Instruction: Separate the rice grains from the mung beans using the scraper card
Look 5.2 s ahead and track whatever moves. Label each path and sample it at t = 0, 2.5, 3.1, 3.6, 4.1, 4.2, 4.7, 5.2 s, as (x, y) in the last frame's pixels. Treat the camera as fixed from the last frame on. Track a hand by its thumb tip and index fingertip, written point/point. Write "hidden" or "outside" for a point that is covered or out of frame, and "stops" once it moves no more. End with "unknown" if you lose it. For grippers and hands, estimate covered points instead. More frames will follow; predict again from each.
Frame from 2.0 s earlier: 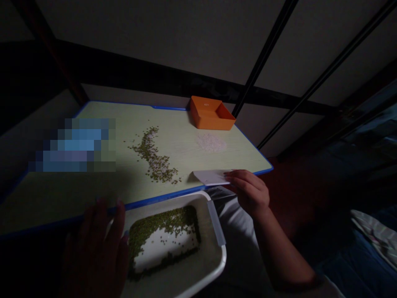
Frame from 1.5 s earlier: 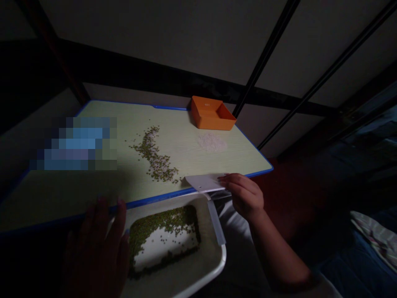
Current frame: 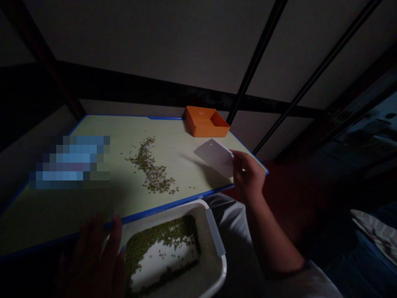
white plastic scraper card: (216, 157) (192, 161) (197, 170) (198, 178) (213, 175) (217, 180) (201, 205) (198, 203)
left hand: (122, 257)/(120, 223) (124, 248)/(115, 217) (125, 248)/(118, 216) (124, 249)/(117, 217) (124, 247)/(116, 216) (124, 247)/(115, 216) (126, 249)/(120, 216) (126, 250)/(119, 215)
right hand: (234, 158)/(226, 154) (194, 146)/(191, 148) (200, 154)/(198, 156) (202, 160)/(199, 164) (232, 167)/(232, 173) (236, 183)/(232, 182) (226, 219)/(212, 215) (224, 215)/(207, 211)

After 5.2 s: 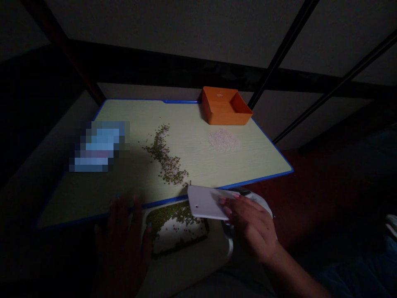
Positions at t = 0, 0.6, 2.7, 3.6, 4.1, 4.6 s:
white plastic scraper card: (212, 203) (212, 202) (211, 187) (212, 153) (211, 161) (213, 169)
right hand: (237, 220)/(220, 214) (234, 219)/(220, 213) (230, 204)/(220, 197) (214, 136)/(216, 140) (214, 145)/(215, 148) (214, 151)/(215, 155)

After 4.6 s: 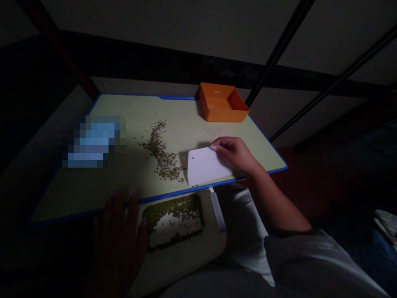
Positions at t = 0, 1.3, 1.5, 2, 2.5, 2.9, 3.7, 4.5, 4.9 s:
white plastic scraper card: (208, 166) (177, 207) (178, 196) (195, 181) (212, 176) (232, 165) (187, 166) (220, 186) (224, 183)
right hand: (210, 147)/(211, 151) (196, 223)/(187, 219) (192, 213)/(187, 209) (208, 196)/(201, 191) (228, 188)/(222, 187) (251, 173)/(245, 174) (204, 175)/(194, 175) (241, 202)/(231, 197) (239, 199)/(231, 195)

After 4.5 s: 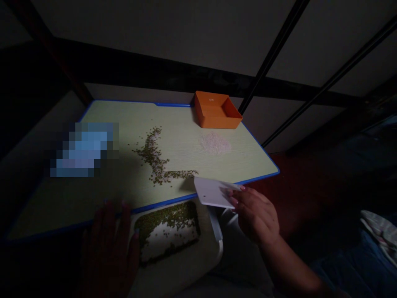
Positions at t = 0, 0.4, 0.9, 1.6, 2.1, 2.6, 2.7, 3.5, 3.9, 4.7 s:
white plastic scraper card: (217, 193) (221, 190) (216, 186) (213, 178) (207, 172) (209, 163) (206, 169) (217, 188) (215, 186) (212, 185)
right hand: (238, 209)/(228, 204) (236, 205)/(228, 202) (232, 200)/(223, 196) (228, 192)/(219, 186) (220, 183)/(212, 179) (223, 172)/(215, 167) (220, 179)/(211, 175) (238, 202)/(228, 195) (235, 201)/(223, 194) (232, 201)/(221, 195)

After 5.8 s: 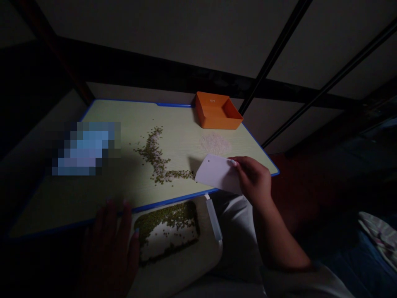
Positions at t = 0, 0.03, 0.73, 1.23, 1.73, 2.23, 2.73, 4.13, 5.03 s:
white plastic scraper card: (219, 173) (219, 173) (222, 169) (215, 170) (218, 175) (215, 178) (209, 175) (192, 173) (188, 175)
right hand: (234, 163)/(228, 163) (234, 163)/(228, 163) (238, 159)/(233, 159) (229, 158)/(225, 159) (231, 162)/(228, 164) (229, 164)/(225, 166) (222, 161)/(219, 163) (205, 158)/(201, 160) (201, 159)/(196, 162)

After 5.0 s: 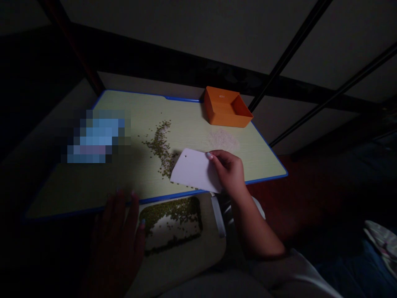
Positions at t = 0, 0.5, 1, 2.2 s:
white plastic scraper card: (195, 171) (193, 173) (193, 177) (182, 177)
right hand: (209, 155)/(204, 157) (207, 159)/(202, 160) (206, 162)/(200, 163) (195, 160)/(191, 163)

